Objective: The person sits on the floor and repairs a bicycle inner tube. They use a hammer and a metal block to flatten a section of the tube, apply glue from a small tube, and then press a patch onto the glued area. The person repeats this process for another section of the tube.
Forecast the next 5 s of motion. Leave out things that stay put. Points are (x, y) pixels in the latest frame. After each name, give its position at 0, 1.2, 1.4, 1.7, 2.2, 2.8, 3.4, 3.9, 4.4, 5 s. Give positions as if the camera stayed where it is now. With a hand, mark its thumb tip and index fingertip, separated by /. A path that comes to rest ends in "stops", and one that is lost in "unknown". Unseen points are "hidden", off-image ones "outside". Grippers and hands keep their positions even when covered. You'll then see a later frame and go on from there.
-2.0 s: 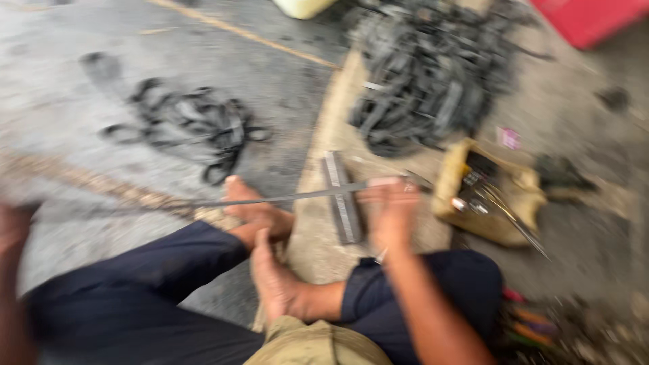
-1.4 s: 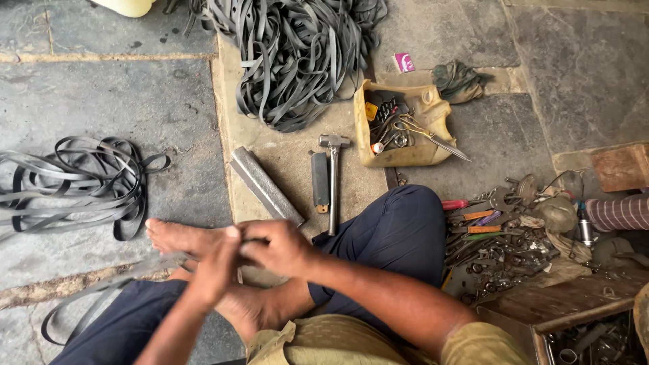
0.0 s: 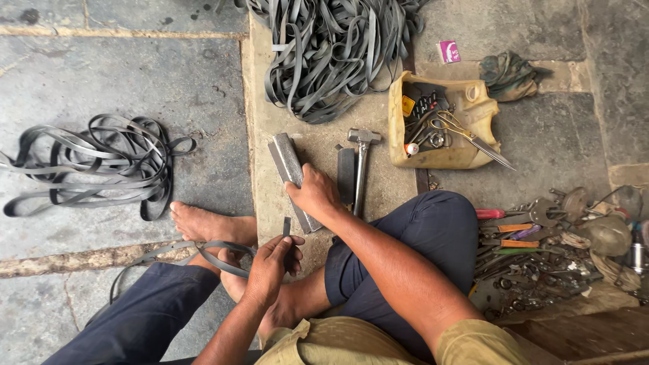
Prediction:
steel hammer: (361, 167) (373, 136) (366, 162) stops
dark grey sanding block: (346, 175) (346, 175) (347, 175) (354, 159) (360, 189) (342, 200) (336, 208) (326, 212) (326, 210) (330, 207)
left hand: (287, 239)/(302, 244) (288, 240)/(302, 245) (287, 235)/(301, 239) (284, 235)/(297, 236) (300, 229)/(309, 231) (296, 229)/(308, 231) (296, 229)/(308, 230) (304, 234)/(315, 238) (306, 236)/(312, 238) (308, 239)/(319, 234)
right hand: (286, 184)/(304, 178) (363, 145)/(369, 132) (339, 166)/(363, 153) (350, 156)/(359, 146) (372, 170)/(349, 173) (339, 188)/(336, 186) (321, 210)/(324, 193) (312, 221)/(312, 197) (313, 223)/(312, 201) (316, 216)/(316, 198)

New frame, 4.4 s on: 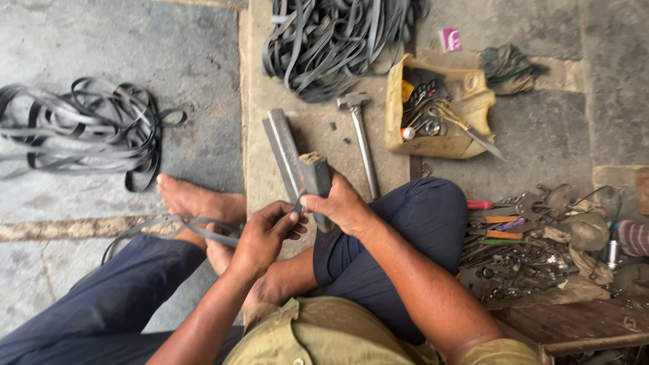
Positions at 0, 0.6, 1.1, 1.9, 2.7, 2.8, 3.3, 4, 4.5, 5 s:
dark grey sanding block: (317, 190) (322, 187) (319, 189) (303, 208) (291, 243) (298, 220) (306, 187) (296, 251) (300, 222) (312, 190)
left hand: (296, 214)/(302, 217) (298, 217)/(309, 213) (299, 216)/(305, 211) (291, 213)/(295, 199) (273, 216)/(278, 204) (283, 221)/(290, 208) (292, 229)/(297, 209) (276, 228)/(283, 210) (286, 220)/(288, 212) (294, 222)/(300, 206)
right hand: (304, 201)/(304, 180) (307, 194)/(308, 176) (308, 191)/(306, 176) (302, 195)/(314, 156) (296, 219)/(306, 178) (296, 201)/(305, 165) (306, 172)/(316, 141) (286, 227)/(293, 178) (300, 209)/(310, 171) (311, 178)/(325, 145)

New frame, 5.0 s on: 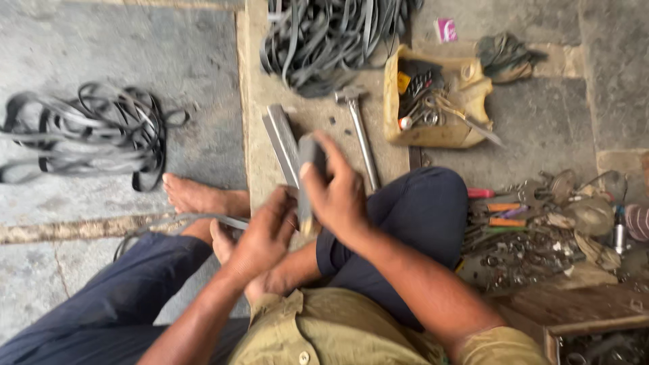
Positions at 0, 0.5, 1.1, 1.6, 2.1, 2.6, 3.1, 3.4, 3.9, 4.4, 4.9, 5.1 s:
long grey rubber strip: (221, 220) (220, 218) (208, 215) (200, 214) (206, 214) (215, 213) (210, 213) (208, 212) (214, 214) (210, 213) stops
dark grey sanding block: (310, 182) (315, 170) (321, 187) (327, 178) (317, 189) (312, 194) (320, 185) (316, 190) (326, 164) (324, 169) (311, 204) (306, 195)
left hand: (294, 214)/(299, 198) (299, 216)/(303, 201) (286, 218)/(293, 198) (267, 208)/(271, 181) (278, 211)/(277, 182) (288, 216)/(291, 193) (280, 208)/(283, 207) (277, 206)/(283, 199) (296, 214)/(299, 203) (291, 211)/(294, 203) (278, 208)/(283, 195) (294, 215)/(300, 201)
right hand: (309, 170)/(322, 137) (315, 143)/(331, 112) (320, 164)/(339, 129) (334, 159)/(331, 134) (303, 192)/(303, 163) (299, 199)/(298, 167) (316, 184)/(309, 165) (310, 192)/(332, 143) (324, 149)/(343, 117) (325, 162)/(341, 133) (311, 188)/(327, 152) (303, 182)/(315, 149)

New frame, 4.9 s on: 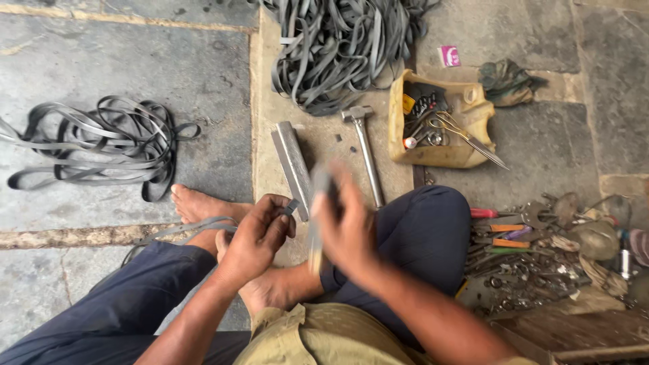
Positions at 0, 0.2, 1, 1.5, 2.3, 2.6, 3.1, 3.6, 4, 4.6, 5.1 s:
dark grey sanding block: (319, 218) (314, 209) (303, 253) (309, 226) (302, 252) (324, 202) (311, 236) (300, 254) (331, 165) (334, 185) (334, 185)
left hand: (286, 221)/(290, 209) (302, 229)/(308, 215) (287, 232)/(294, 217) (296, 231)/(303, 217) (284, 224)/(292, 212) (291, 223)/(294, 212) (284, 224)/(288, 212) (283, 229)/(290, 212) (266, 211)/(269, 201) (288, 220)/(282, 186) (292, 222)/(285, 191)
right hand: (320, 202)/(336, 168) (312, 196)/(324, 165) (303, 227)/(314, 188) (308, 210)/(319, 175) (302, 229)/(311, 189) (324, 188)/(340, 154) (314, 219)/(325, 182) (298, 227)/(310, 185) (325, 170)/(332, 132) (298, 251)/(279, 240) (293, 218)/(295, 219)

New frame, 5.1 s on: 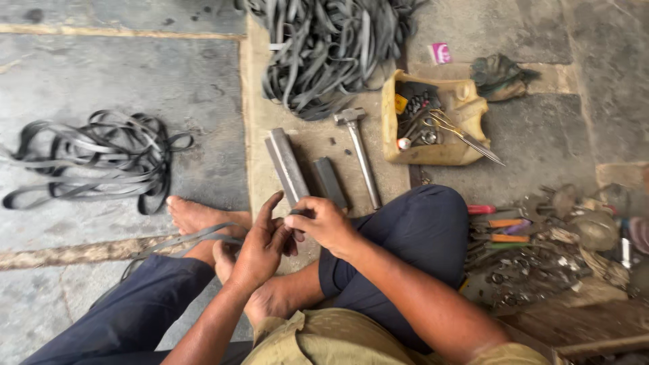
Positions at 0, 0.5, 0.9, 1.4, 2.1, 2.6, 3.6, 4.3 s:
yellow and red glue tube: (406, 141) (406, 141) (405, 141) (409, 125) (315, 154) (307, 164) stops
left hand: (290, 226)/(281, 196) (291, 218)/(296, 227) (274, 207)/(281, 215) (279, 196)/(283, 204) (286, 187)/(289, 196) (289, 187)/(293, 195) stops
right hand: (290, 223)/(293, 224) (295, 205)/(299, 204) (403, 119)/(410, 112) (414, 127)/(415, 118) (318, 151)/(318, 147) (309, 162)/(313, 154) (303, 169)/(310, 157) (303, 168)/(312, 157)

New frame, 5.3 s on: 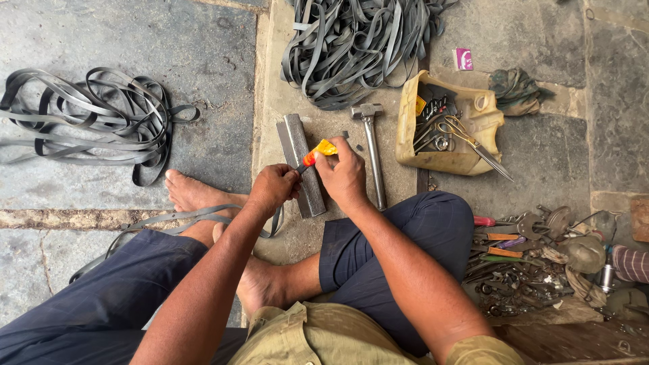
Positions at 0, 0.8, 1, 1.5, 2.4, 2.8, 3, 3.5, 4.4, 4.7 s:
yellow and red glue tube: (318, 153) (316, 155) (317, 155) (320, 154) (322, 153) (429, 132) (426, 141) stops
right hand: (317, 155)/(325, 146) (316, 155)/(325, 147) (317, 154)/(327, 148) (320, 155)/(329, 146) (325, 153)/(333, 146) (427, 124)/(424, 113) (423, 129)/(424, 126) (430, 124)/(427, 128) (326, 184)/(312, 162) (326, 183)/(309, 161)

